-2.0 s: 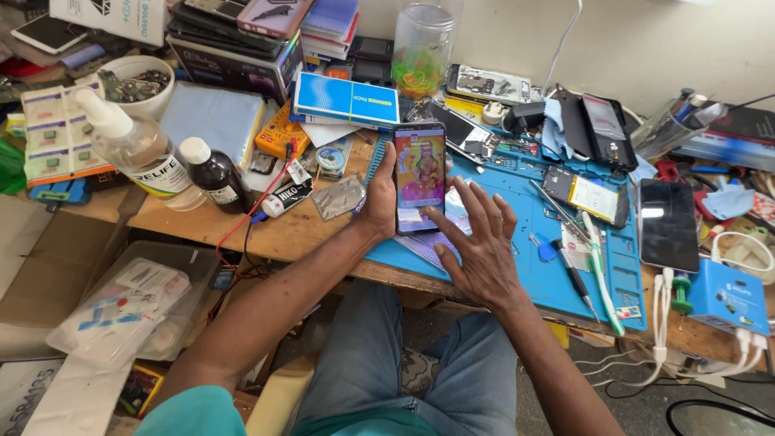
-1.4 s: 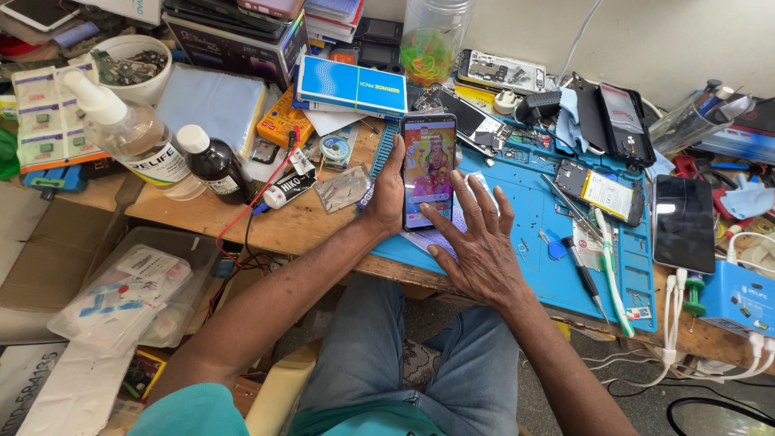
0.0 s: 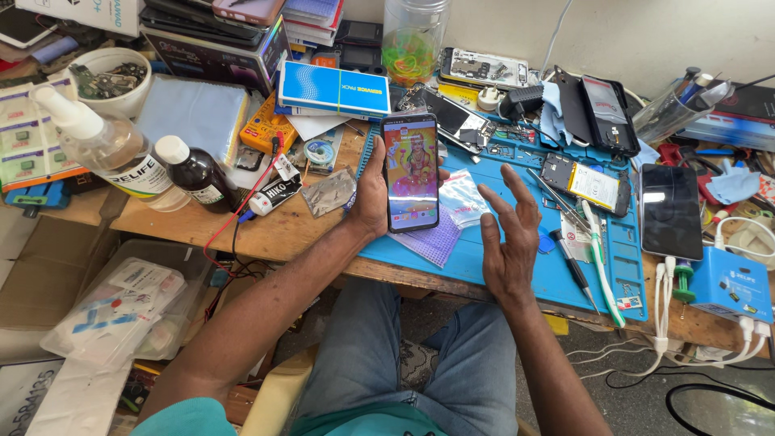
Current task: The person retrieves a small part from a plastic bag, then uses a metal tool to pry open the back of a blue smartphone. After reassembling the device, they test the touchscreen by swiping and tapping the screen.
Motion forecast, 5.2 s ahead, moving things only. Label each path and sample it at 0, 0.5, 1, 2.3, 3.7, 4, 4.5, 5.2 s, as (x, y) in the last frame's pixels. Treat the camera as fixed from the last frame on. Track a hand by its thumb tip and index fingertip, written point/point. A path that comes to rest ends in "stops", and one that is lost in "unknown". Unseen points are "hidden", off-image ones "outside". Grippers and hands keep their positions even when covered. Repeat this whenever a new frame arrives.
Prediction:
blue smartphone with lit screen: (412, 172) (415, 174) (413, 173) (379, 174) (341, 234) (390, 240) (434, 290) (465, 371)
left hand: (375, 137)/(433, 149) (376, 137)/(432, 146) (375, 138)/(430, 146) (344, 134)/(377, 126) (344, 219)/(359, 201) (392, 233)/(399, 204) (392, 280)/(459, 281) (418, 362)/(496, 390)
right hand: (482, 215)/(479, 190) (410, 253)/(404, 215) (443, 220)/(447, 187) (547, 266)/(552, 251) (430, 225)/(437, 194) (442, 262)/(439, 233) (449, 364)/(453, 309) (469, 427)/(471, 389)

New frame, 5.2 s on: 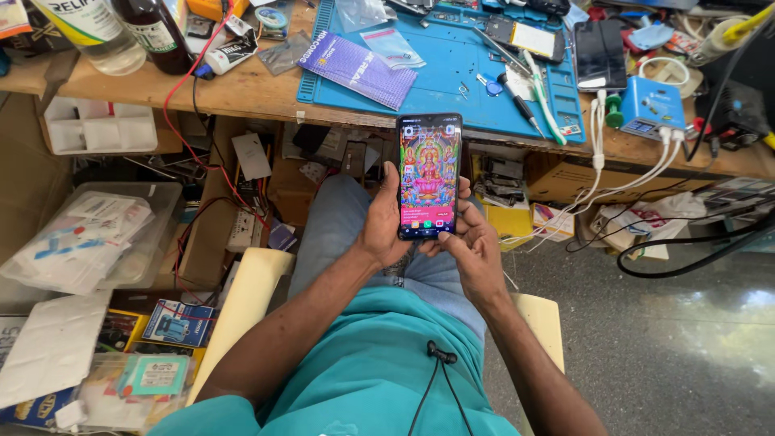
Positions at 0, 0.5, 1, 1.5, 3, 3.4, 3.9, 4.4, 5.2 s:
blue smartphone with lit screen: (429, 176) (419, 208) (441, 231) (447, 236) (442, 230) (443, 231) (442, 231) (439, 231) (428, 223)
left hand: (384, 163)/(457, 180) (377, 197)/(440, 194) (403, 216)/(455, 219) (409, 221)/(464, 229) (399, 213)/(462, 221) (400, 214)/(460, 218) (399, 215)/(459, 217) (397, 215)/(457, 215) (387, 209)/(448, 208)
right hand: (439, 233)/(438, 205) (471, 252)/(467, 224) (470, 244)/(488, 199) (485, 247)/(491, 207) (470, 304)/(468, 264) (470, 295)/(475, 254) (473, 292)/(476, 253) (473, 292)/(477, 252) (540, 256)/(551, 235)

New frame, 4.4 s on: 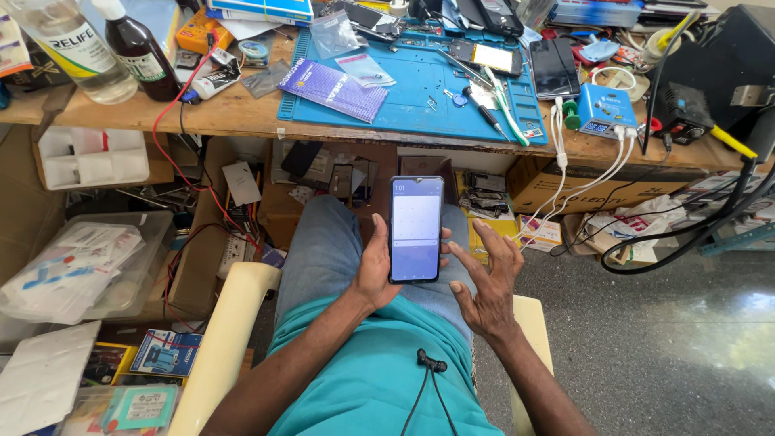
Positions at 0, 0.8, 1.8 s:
left hand: (374, 216)/(431, 213) (364, 210)/(423, 208) (388, 196)/(428, 200)
right hand: (450, 284)/(452, 247) (511, 245)/(519, 224) (574, 218)/(580, 202)

